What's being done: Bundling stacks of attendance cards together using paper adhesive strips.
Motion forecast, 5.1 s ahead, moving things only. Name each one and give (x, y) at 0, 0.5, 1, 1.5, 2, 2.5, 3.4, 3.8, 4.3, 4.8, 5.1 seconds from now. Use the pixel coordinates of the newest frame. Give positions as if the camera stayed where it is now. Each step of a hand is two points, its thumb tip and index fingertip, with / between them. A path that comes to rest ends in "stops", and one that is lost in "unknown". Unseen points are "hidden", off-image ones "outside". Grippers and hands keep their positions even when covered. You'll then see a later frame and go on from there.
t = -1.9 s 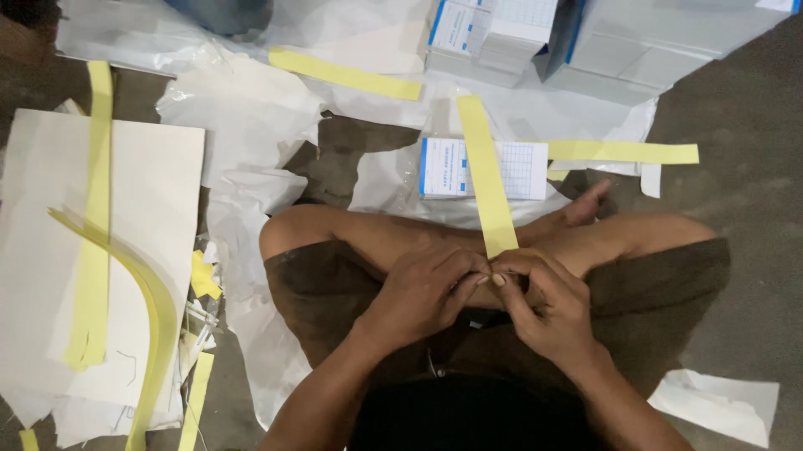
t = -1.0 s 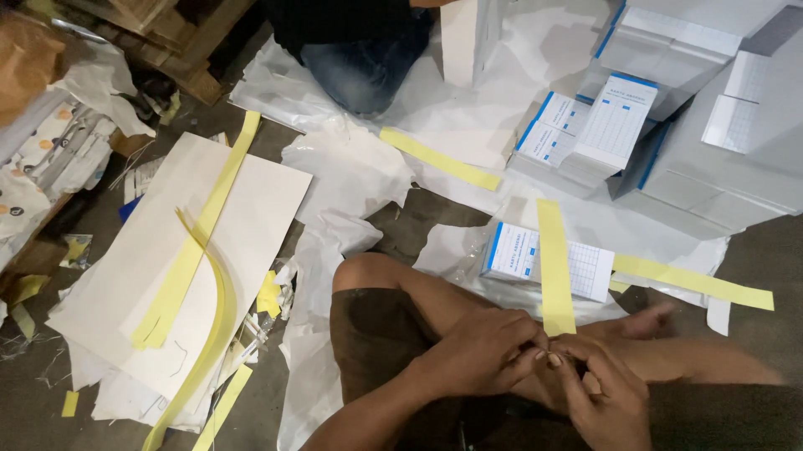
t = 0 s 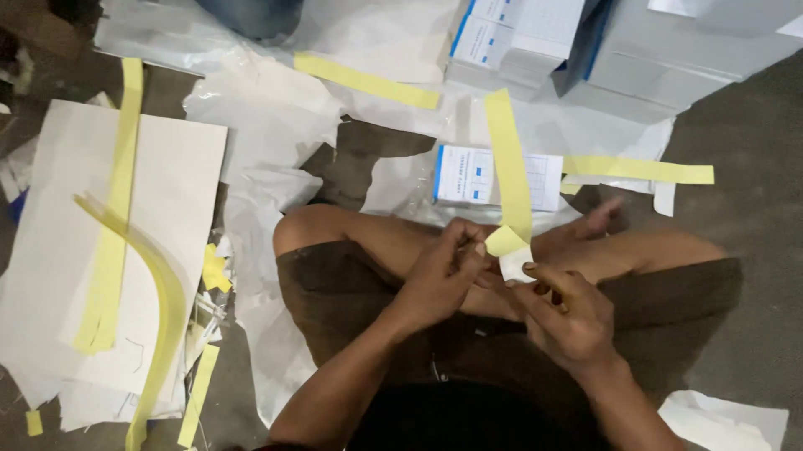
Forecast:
yellow adhesive paper strip: (512, 185) (497, 186) (497, 181) (497, 185) (494, 171) (508, 179) (506, 189) (506, 191) (512, 224) (501, 226) (516, 213)
small yellow backing paper scrap: hidden (496, 219) (508, 234) (518, 241) (585, 219) hidden hidden hidden hidden hidden hidden
left hand: (483, 245)/(486, 240) (476, 227)/(474, 219) (484, 239)/(482, 221) (488, 242)/(488, 217) (484, 241)/(485, 220) (467, 243)/(477, 217) (493, 199)/(498, 170) (498, 206)/(512, 152) (505, 202)/(517, 165) (498, 204)/(514, 167) (500, 200)/(525, 150)
right hand: (521, 290)/(512, 280) (519, 292)/(523, 274) (503, 246)/(503, 218) (518, 245)/(518, 233) (575, 217)/(579, 208) (577, 224)/(590, 207) (508, 220)/(515, 218) (506, 221)/(513, 220) (515, 216)/(521, 218) (510, 220)/(519, 221) (545, 227)/(549, 222)

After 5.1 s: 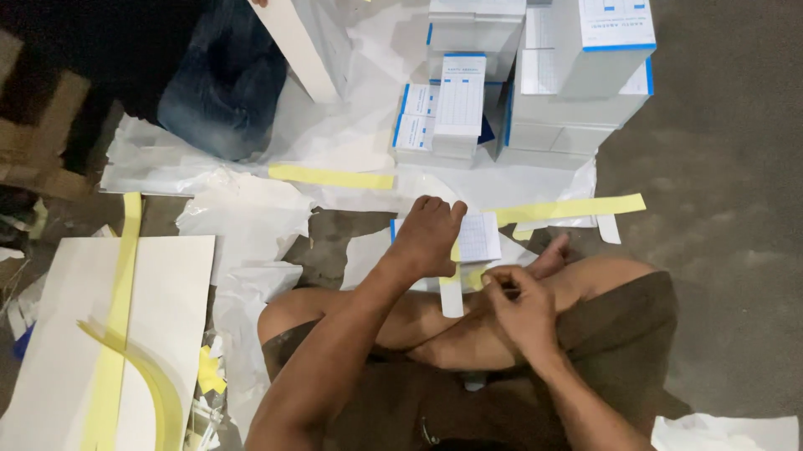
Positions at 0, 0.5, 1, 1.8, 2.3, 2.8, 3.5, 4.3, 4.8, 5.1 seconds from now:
yellow adhesive paper strip: (450, 273) (454, 278) (454, 255) stops
left hand: (444, 264)/(453, 220) (468, 247)/(465, 217) (490, 135)/(434, 104) (473, 158)/(431, 93) (475, 157)/(433, 91) (475, 158)/(433, 92) (474, 158)/(435, 91) (473, 156)/(433, 90) (471, 150)/(433, 88) (470, 149)/(433, 89)
right hand: (486, 280)/(489, 275) (599, 219)/(599, 213) (584, 220)/(587, 215) stops

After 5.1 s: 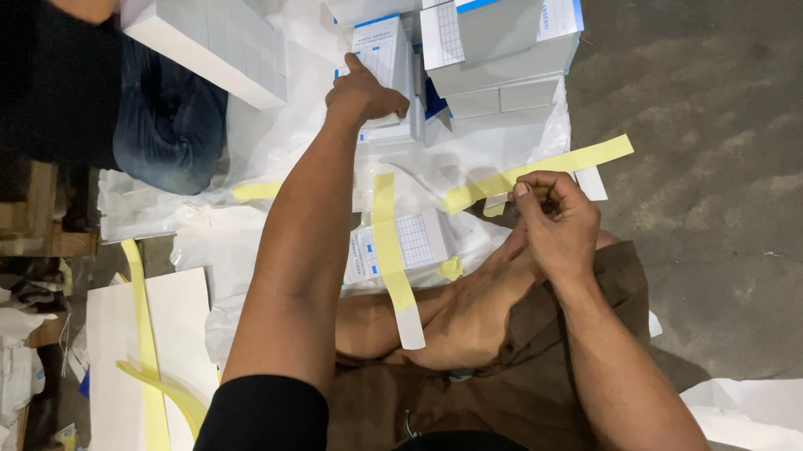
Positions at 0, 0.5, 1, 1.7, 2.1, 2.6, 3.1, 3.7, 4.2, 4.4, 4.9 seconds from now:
stack of attendance cards: (381, 66) (378, 55) (368, 53) (335, 166) (298, 299) (326, 308) (349, 295) (347, 294) (315, 301) (306, 301) (280, 299)
single blue-and-white attendance card: hidden hidden hidden hidden hidden hidden (329, 303) (327, 304) (318, 296) (304, 293) (317, 175)
left hand: (400, 117)/(342, 55) (404, 107)/(333, 47) (401, 107)/(326, 45) (345, 171)/(329, 153) (312, 321)/(346, 259) (344, 323)/(338, 269) (353, 313)/(334, 267) (363, 313)/(335, 267) (326, 319)/(336, 268) (315, 317)/(326, 267) (291, 308)/(297, 270)
right hand: (520, 188)/(522, 180) (406, 93)/(402, 115) (381, 79)/(384, 96) (360, 219)/(380, 180) (319, 381)/(329, 320) (361, 348)/(356, 303) (401, 322)/(385, 286) (386, 337)/(377, 295) (399, 311)/(393, 288) (388, 305)/(388, 287) (385, 195)/(386, 184)

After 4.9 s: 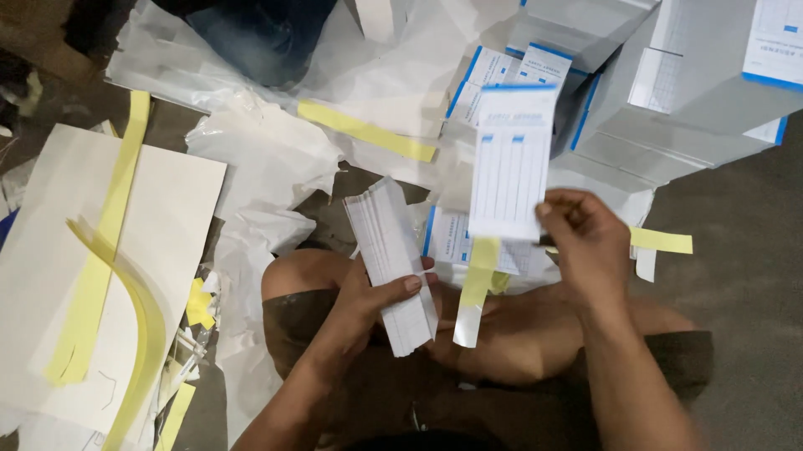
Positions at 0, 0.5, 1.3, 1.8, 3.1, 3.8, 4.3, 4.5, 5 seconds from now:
stack of attendance cards: (391, 266) (380, 263) (424, 298) (437, 312) (496, 250) (496, 240) (501, 238) (506, 239) (505, 243)
single blue-and-white attendance card: (512, 163) (537, 82) (532, 110) stops
left hand: (416, 283)/(408, 243) (404, 278)/(393, 246) (445, 324)/(413, 262) (458, 341)/(427, 275) (469, 282)/(436, 239) (449, 253)/(403, 209) (457, 255)/(429, 197) stops
right hand: (536, 211)/(538, 200) (549, 116)/(556, 121) (461, 334)/(455, 302) (476, 339)/(467, 313) (520, 323)/(547, 262) (537, 276)/(532, 219) (533, 271)/(566, 204) (536, 268)/(586, 202) (532, 274)/(577, 211)

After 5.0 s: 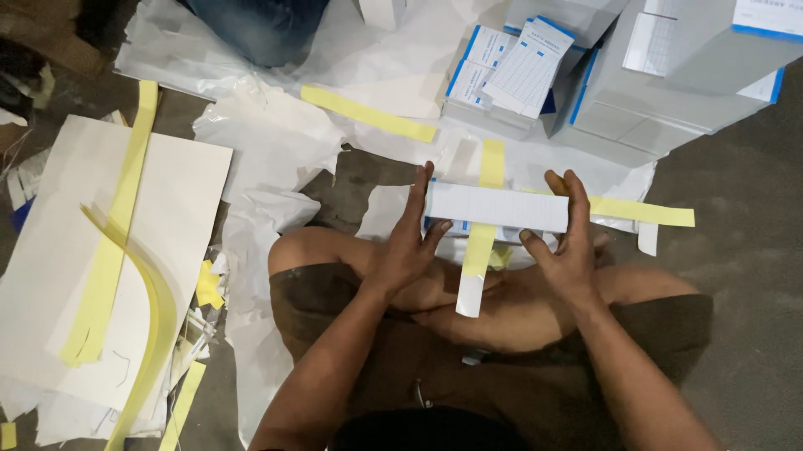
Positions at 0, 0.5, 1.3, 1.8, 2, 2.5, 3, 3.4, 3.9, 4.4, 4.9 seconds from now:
left hand: (451, 222)/(423, 166) (451, 219)/(428, 169) (454, 195)/(442, 202) (453, 198)/(444, 200) (453, 200)/(442, 203) (437, 171)/(438, 198) (418, 189)/(424, 199) (427, 233)/(422, 213) (423, 229)/(421, 219) (424, 240)/(404, 186) (399, 202)/(415, 182)
right hand: (523, 238)/(564, 174) (526, 236)/(564, 181) (535, 200)/(534, 201) (533, 202)/(533, 200) (531, 204)/(532, 200) (561, 186)/(546, 199) (560, 223)/(543, 211) (526, 245)/(537, 246) (529, 244)/(536, 248) (562, 249)/(572, 208) (562, 210)/(542, 215)

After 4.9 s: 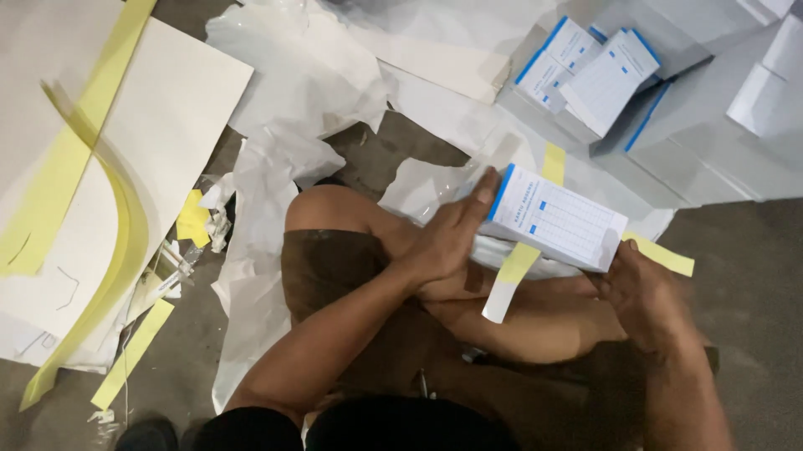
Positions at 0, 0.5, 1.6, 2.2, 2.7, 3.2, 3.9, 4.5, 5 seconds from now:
yellow adhesive paper strip: (519, 259) (519, 259) (519, 259) (519, 259) (519, 259) (512, 250) (545, 251) (532, 265) (523, 256)
stack of attendance cards: (557, 219) (555, 218) (556, 217) (557, 213) (588, 214) (580, 222) (570, 215) (567, 225) (563, 218)
left hand: (480, 190)/(486, 169) (502, 127)/(524, 159) (502, 145)/(533, 170) (494, 169)/(511, 188) (531, 241)/(564, 223) (536, 256)/(548, 243) (543, 247)/(544, 243) (538, 252)/(546, 231) (528, 245)/(532, 237)
right hand: (631, 238)/(595, 235) (626, 235)/(609, 237) (625, 230)/(611, 232) (626, 225)/(603, 224) (599, 288)/(602, 278) (564, 158)/(565, 162) (575, 232)/(571, 220) (564, 253)/(564, 235) (556, 269)/(554, 239)

